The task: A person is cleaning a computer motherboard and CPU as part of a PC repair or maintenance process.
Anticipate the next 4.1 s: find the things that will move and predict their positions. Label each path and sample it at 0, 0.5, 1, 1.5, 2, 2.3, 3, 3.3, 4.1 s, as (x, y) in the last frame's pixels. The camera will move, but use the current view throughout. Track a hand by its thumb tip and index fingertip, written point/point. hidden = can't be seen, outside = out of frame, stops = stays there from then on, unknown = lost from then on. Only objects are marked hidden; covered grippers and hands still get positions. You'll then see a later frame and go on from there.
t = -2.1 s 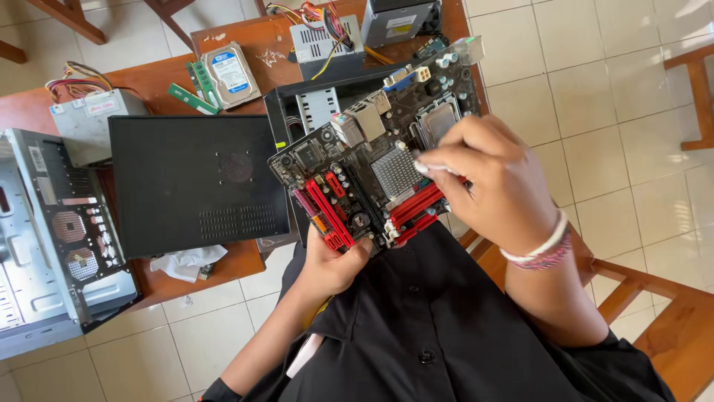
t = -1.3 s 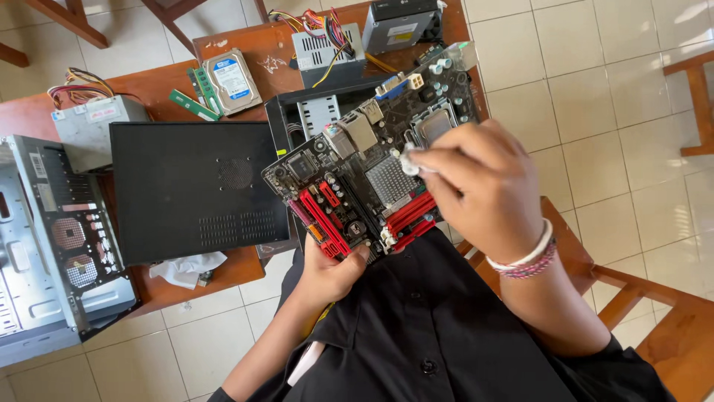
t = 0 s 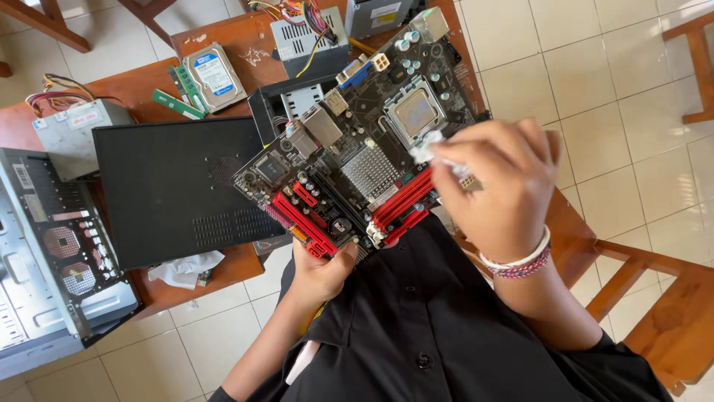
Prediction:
black motherboard with red slots: (364, 145) (365, 147) (366, 144) (362, 136) (361, 137) (360, 139) (369, 138) (369, 139) (349, 144)
crumpled white tissue: (430, 150) (429, 170) (415, 179) (391, 188) (395, 184) (408, 162) (428, 158) (501, 95) (450, 99)
left hand: (351, 240)/(332, 258) (352, 240)/(332, 259) (352, 237)/(335, 253) (354, 232)/(336, 250) (354, 231)/(338, 252) (352, 232)/(341, 248) (354, 234)/(345, 241) (349, 232)/(344, 234) (322, 223)/(317, 204)
right hand: (432, 141)/(441, 152) (440, 145)/(430, 164) (431, 152)/(421, 175) (396, 174)/(391, 184) (409, 168)/(430, 197) (437, 144)/(461, 195) (453, 130)/(458, 157) (522, 76)/(542, 88) (464, 91)/(476, 93)

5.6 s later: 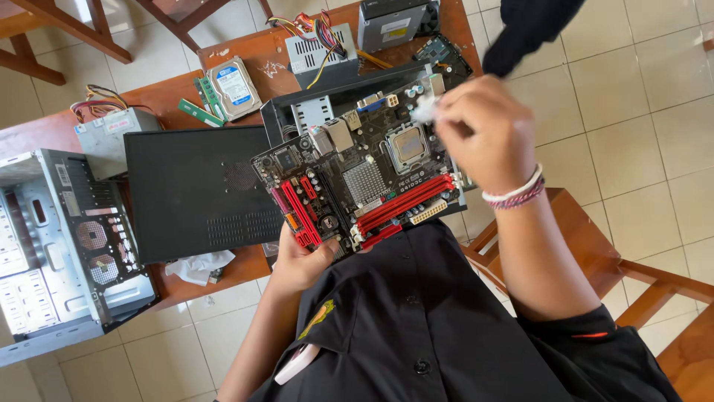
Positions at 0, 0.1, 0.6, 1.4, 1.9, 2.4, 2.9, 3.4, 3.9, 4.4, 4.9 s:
black motherboard with red slots: (361, 166) (360, 168) (359, 171) (364, 171) (344, 174) (342, 179) (335, 175) (329, 175) (332, 175) (364, 159) (394, 154)
crumpled white tissue: (425, 109) (434, 106) (461, 91) (426, 108) (437, 127) (414, 158) (403, 149) (450, 165) (467, 213) (472, 196) (492, 178)
left hand: (335, 240)/(319, 243) (337, 242)/(326, 246) (342, 248)/(329, 228) (349, 246)/(339, 230) (326, 247)/(310, 225) (328, 251)/(314, 231) (323, 247)/(308, 229) (317, 250)/(295, 221) (317, 254)/(293, 217) (328, 229)/(284, 164) (303, 190)/(300, 153)
right hand: (433, 104)/(447, 122) (439, 94)/(455, 114) (473, 93)/(474, 114) (440, 103)/(441, 118) (451, 124)/(453, 132) (419, 168)/(415, 171) (415, 165)/(406, 164) (450, 146)/(440, 146) (451, 180)/(441, 202) (466, 163)/(455, 179) (482, 150)/(469, 150)

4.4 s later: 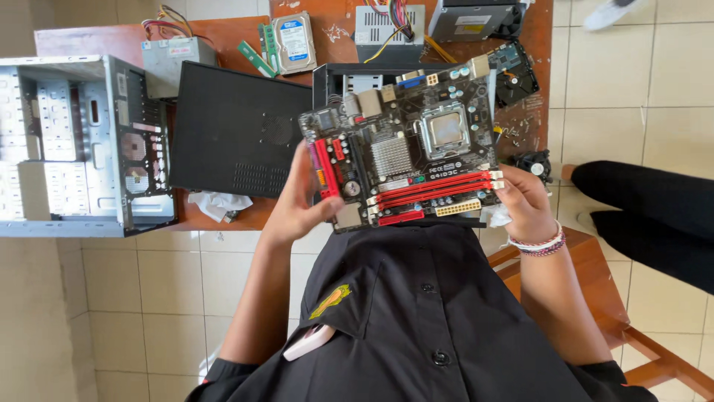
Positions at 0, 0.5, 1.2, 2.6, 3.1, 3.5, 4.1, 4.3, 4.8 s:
black motherboard with red slots: (402, 147) (434, 151) (458, 145) (448, 143) (442, 143) (439, 159) (438, 152) (440, 142) (455, 158)
crumpled white tissue: (498, 216) (525, 204) (559, 186) (557, 171) (558, 148) (544, 157) (584, 122) (589, 113) (471, 109)
left hand: (347, 205)/(324, 131) (335, 161)/(342, 124) (368, 173)/(372, 143) (361, 187)/(362, 137) (352, 191)/(355, 134) (344, 194)/(355, 138) (349, 193)/(353, 139) (356, 191)/(354, 138) (377, 210)/(375, 155)
right hand: (503, 181)/(486, 193) (525, 172)/(511, 168) (555, 149)/(535, 155) (549, 134)/(524, 137) (560, 109)/(529, 107) (521, 119)/(508, 125) (599, 134)/(587, 92) (585, 110)/(602, 94) (484, 119)/(473, 113)

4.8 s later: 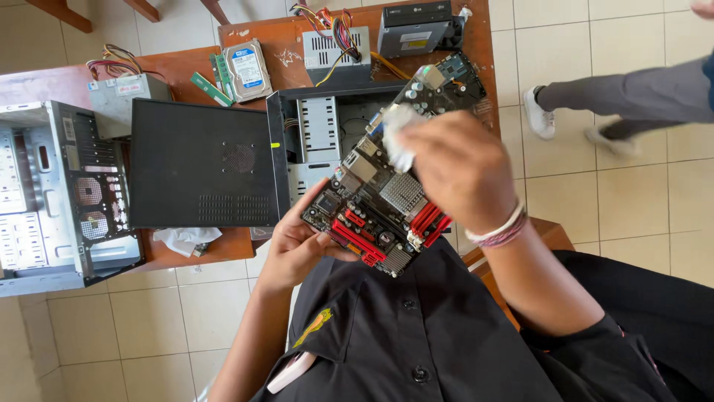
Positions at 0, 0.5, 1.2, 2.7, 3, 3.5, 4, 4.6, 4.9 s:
black motherboard with red slots: (399, 176) (400, 180) (388, 164) (388, 155) (388, 155) (387, 159) (386, 163) (385, 168) (395, 170)
crumpled white tissue: (399, 134) (409, 123) (443, 109) (478, 94) (457, 97) (463, 90) (434, 101) (453, 101) (461, 104)
left hand: (330, 235)/(324, 181) (331, 239)/(327, 186) (319, 232)/(311, 177) (318, 224)/(304, 172) (319, 225)/(307, 173) (320, 230)/(308, 176) (326, 233)/(316, 178) (318, 239)/(307, 182) (330, 239)/(318, 183)
right hand: (414, 141)/(402, 138) (435, 117)/(426, 122) (457, 134)/(456, 103) (485, 98)/(482, 80) (458, 102)/(452, 95) (464, 97)/(456, 89) (395, 142)/(415, 98) (443, 105)/(437, 91) (442, 105)/(435, 93)

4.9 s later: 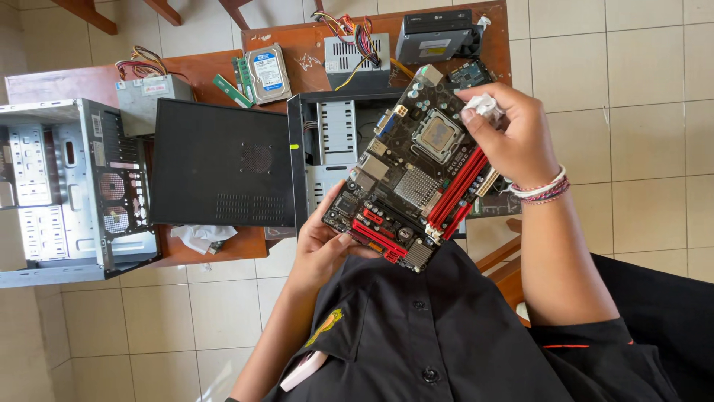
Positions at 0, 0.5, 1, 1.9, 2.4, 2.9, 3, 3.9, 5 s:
black motherboard with red slots: (416, 172) (447, 187) (447, 202) (438, 198) (433, 178) (432, 179) (431, 178) (403, 181) (421, 183)
crumpled white tissue: (484, 108) (471, 94) (429, 122) (401, 114) (477, 85) (478, 116) (476, 116) (489, 174) (451, 186)
left hand: (349, 238)/(338, 183) (357, 223)/(383, 207) (405, 203)/(409, 184) (412, 200)/(408, 181) (405, 196)/(398, 177) (405, 199)/(399, 176) (403, 197)/(398, 179) (353, 146)/(354, 140) (371, 145)/(366, 140)
right hand: (466, 109)/(459, 97) (449, 115)/(444, 105) (420, 140)/(410, 139) (395, 122)/(383, 125) (464, 88)/(456, 80) (465, 114)/(456, 129) (464, 114)/(455, 132) (458, 162)/(469, 156) (413, 177)/(419, 178)

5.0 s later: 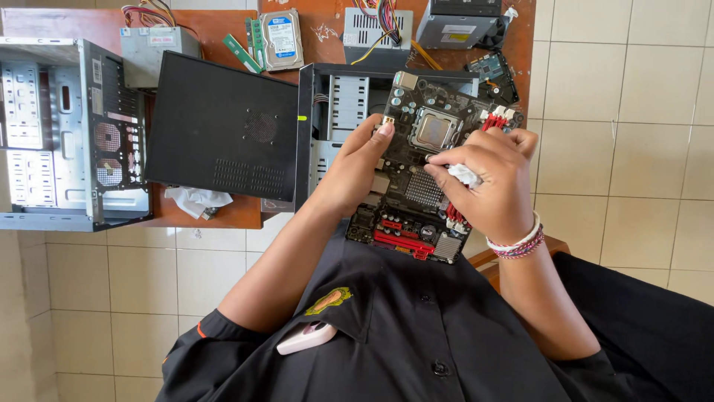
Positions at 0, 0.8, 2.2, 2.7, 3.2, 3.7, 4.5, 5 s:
black motherboard with red slots: (432, 170) (428, 162) (425, 151) (417, 165) (401, 186) (399, 193) (405, 196) (402, 187)
crumpled white tissue: (464, 175) (510, 166) hidden (522, 183) (503, 173) (498, 177) (519, 156) (503, 156)
left hand: (387, 123)/(380, 120) (376, 120)/(370, 116) (330, 151)/(359, 139) (319, 155)/(341, 151) (319, 154)/(341, 149) (320, 157)/(345, 152) (331, 151)/(351, 148) (328, 147)/(346, 144)
right hand: (426, 162)/(432, 163) (465, 158)/(490, 160) (455, 200)/(469, 168) (568, 197)/(511, 164) (469, 180)/(469, 163) (463, 195)/(471, 153) (479, 144)/(500, 159) (467, 136)/(477, 152)

